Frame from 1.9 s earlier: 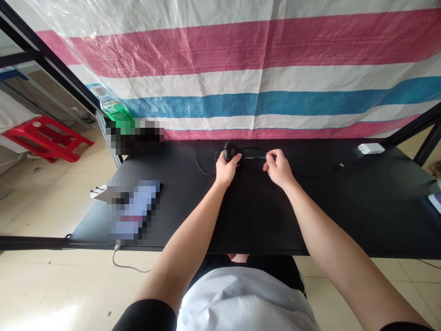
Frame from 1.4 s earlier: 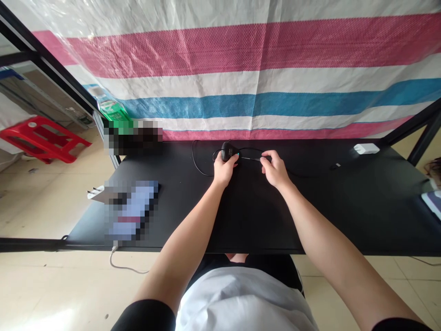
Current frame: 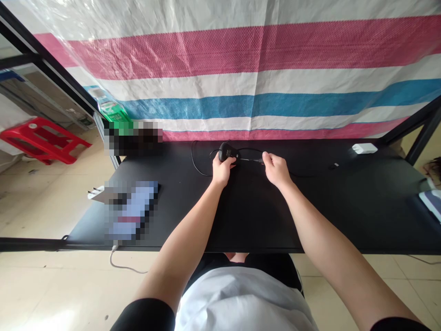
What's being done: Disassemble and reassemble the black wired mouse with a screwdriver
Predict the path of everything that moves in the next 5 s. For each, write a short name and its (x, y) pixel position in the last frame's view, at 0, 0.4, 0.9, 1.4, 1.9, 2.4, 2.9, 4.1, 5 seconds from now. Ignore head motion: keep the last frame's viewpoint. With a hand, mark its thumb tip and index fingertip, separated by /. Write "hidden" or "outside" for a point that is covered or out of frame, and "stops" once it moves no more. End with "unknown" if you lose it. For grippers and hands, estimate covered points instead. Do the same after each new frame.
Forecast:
right hand: (263, 152)/(267, 166) (262, 156)/(262, 158) (262, 154)/(263, 167) (258, 155)/(262, 161) (262, 158)/(262, 155) (260, 155)/(264, 169) (260, 159)/(260, 161) (261, 156)/(262, 168) (260, 159)/(262, 161)

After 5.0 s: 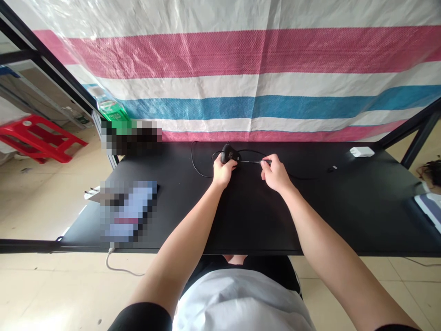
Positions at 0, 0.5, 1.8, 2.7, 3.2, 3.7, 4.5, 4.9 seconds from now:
black wired mouse: (229, 154) (230, 155) (229, 155) (225, 153) (236, 157) (244, 163) (248, 163) (250, 163)
small black-handled screwdriver: (260, 163) (259, 164) (279, 150) (274, 152) (281, 155) (279, 155) stops
left hand: (235, 161)/(232, 159) (234, 164)/(229, 159) (223, 149)/(229, 151) (224, 153)/(223, 151) (239, 160)/(235, 150) (240, 173)/(246, 161) (236, 161)/(228, 172) (218, 151)/(215, 166)
right hand: (261, 161)/(263, 162) (260, 163)/(262, 162) (281, 149)/(278, 156) (274, 154)/(272, 151) (281, 158)/(280, 151) (281, 160)/(283, 158) (251, 163)/(252, 156) (260, 155)/(268, 169)

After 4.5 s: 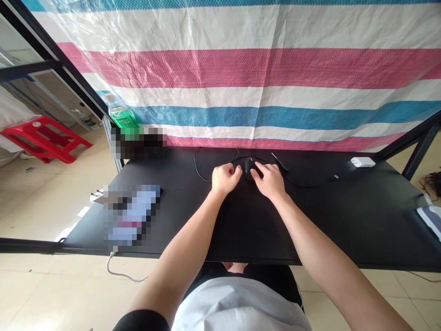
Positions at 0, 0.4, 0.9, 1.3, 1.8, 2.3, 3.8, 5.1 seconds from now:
left hand: (239, 168)/(231, 178) (222, 157)/(218, 172) (281, 194)/(266, 206) (307, 246)/(314, 249) (317, 264)/(329, 265) (321, 268)/(332, 288) (243, 172)/(239, 179) (234, 172)/(237, 171)
right hand: (253, 170)/(254, 163) (263, 162)/(270, 176) (274, 156)/(277, 173) (278, 153)/(282, 169) (277, 153)/(282, 168) (277, 153)/(283, 168) (270, 160)/(276, 170) (246, 177)/(258, 160)

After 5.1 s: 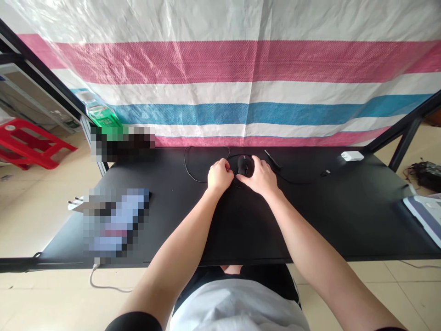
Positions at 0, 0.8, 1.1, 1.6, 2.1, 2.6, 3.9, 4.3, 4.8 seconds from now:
black wired mouse: (245, 166) (239, 156) (236, 163) (242, 169) (239, 167) (240, 171) (235, 165) stops
small black-handled screwdriver: (273, 160) (273, 160) (273, 160) (273, 160) (273, 160) (275, 159) (261, 160) stops
left hand: (226, 172)/(229, 170) (239, 160)/(234, 151) (240, 176)/(233, 154) (238, 177)/(239, 162) (239, 177)/(235, 160) (243, 180)/(236, 164) (235, 176)/(231, 160) (232, 175)/(233, 159) (230, 175)/(233, 159)
right hand: (238, 176)/(250, 158) (238, 175)/(244, 151) (245, 177)/(238, 156) (241, 172)/(243, 162) (275, 159)/(279, 155) (276, 161)/(278, 160) (264, 156)/(266, 158) (261, 157)/(261, 161) (262, 157)/(262, 162)

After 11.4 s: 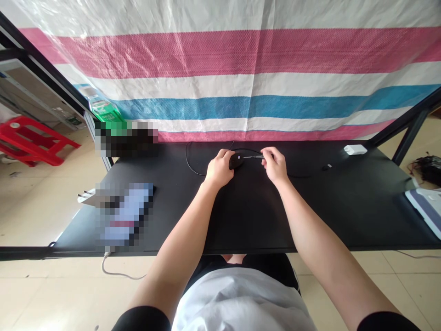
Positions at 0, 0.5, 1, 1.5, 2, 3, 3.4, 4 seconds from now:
left hand: (231, 169)/(235, 153) (230, 169)/(235, 153) (230, 169)/(236, 154) (230, 169)/(236, 154) (230, 169)/(237, 154) (233, 162)/(228, 153) stops
right hand: (265, 148)/(260, 155) (263, 152)/(264, 152) (265, 150)/(263, 156) (265, 148)/(263, 157) (262, 153)/(263, 154) (262, 150)/(260, 158) (259, 154)/(259, 154) (261, 154)/(260, 154)

